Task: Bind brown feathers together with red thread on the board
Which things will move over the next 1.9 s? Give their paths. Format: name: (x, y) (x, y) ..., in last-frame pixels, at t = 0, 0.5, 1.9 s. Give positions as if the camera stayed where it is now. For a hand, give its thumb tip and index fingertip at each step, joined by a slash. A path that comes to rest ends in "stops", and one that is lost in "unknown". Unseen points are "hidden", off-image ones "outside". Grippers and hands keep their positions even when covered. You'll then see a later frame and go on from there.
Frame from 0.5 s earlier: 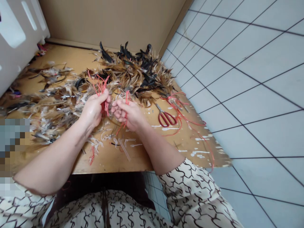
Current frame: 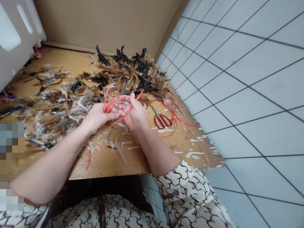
bunch of red threads: (111, 106) (107, 101) (107, 99)
left hand: (125, 115)/(119, 114) (116, 113)/(112, 112) (119, 107)/(112, 107)
right hand: (130, 86)/(121, 98) (145, 82)/(140, 92) (114, 102)/(118, 105)

